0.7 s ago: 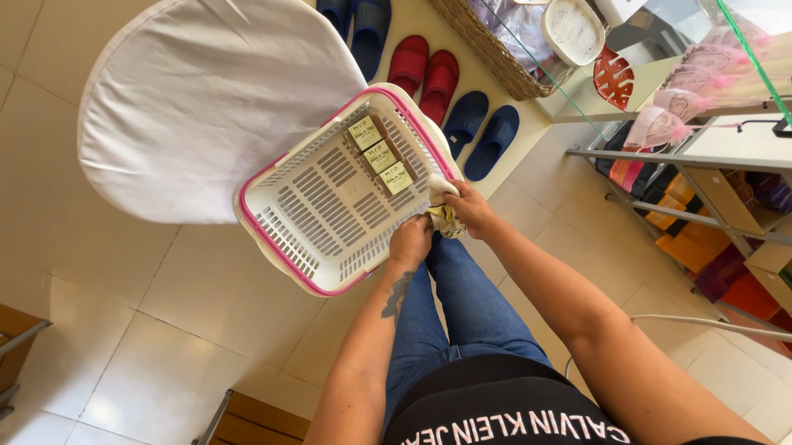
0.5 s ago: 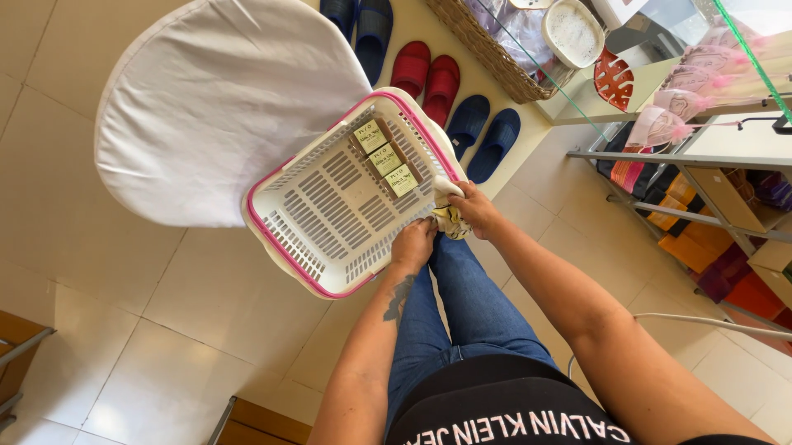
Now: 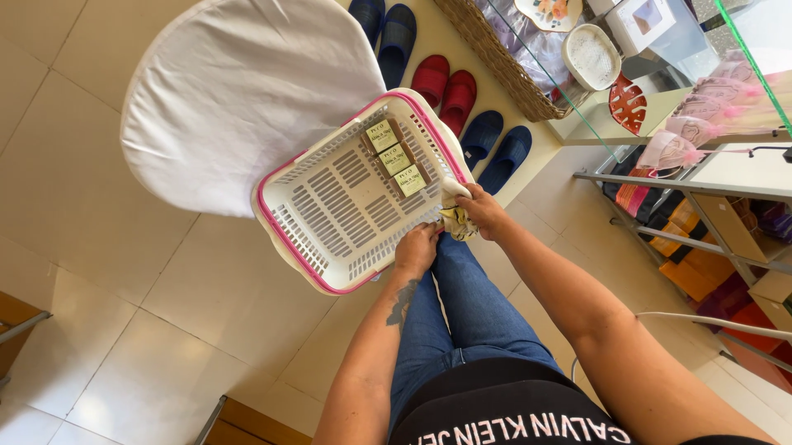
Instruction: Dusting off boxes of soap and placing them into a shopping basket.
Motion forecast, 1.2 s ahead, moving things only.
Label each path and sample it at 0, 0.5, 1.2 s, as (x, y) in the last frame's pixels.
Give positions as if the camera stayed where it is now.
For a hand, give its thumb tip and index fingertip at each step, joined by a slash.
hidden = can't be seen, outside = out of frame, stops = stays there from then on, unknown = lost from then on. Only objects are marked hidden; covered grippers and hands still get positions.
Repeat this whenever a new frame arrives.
white and yellow dusting cloth: (455, 213) (446, 198) (517, 235)
left hand: (436, 236)/(437, 226) (425, 228)/(421, 209) (506, 241)/(493, 216)
right hand: (458, 195)/(460, 184) (446, 178)/(449, 168) (524, 230)/(524, 207)

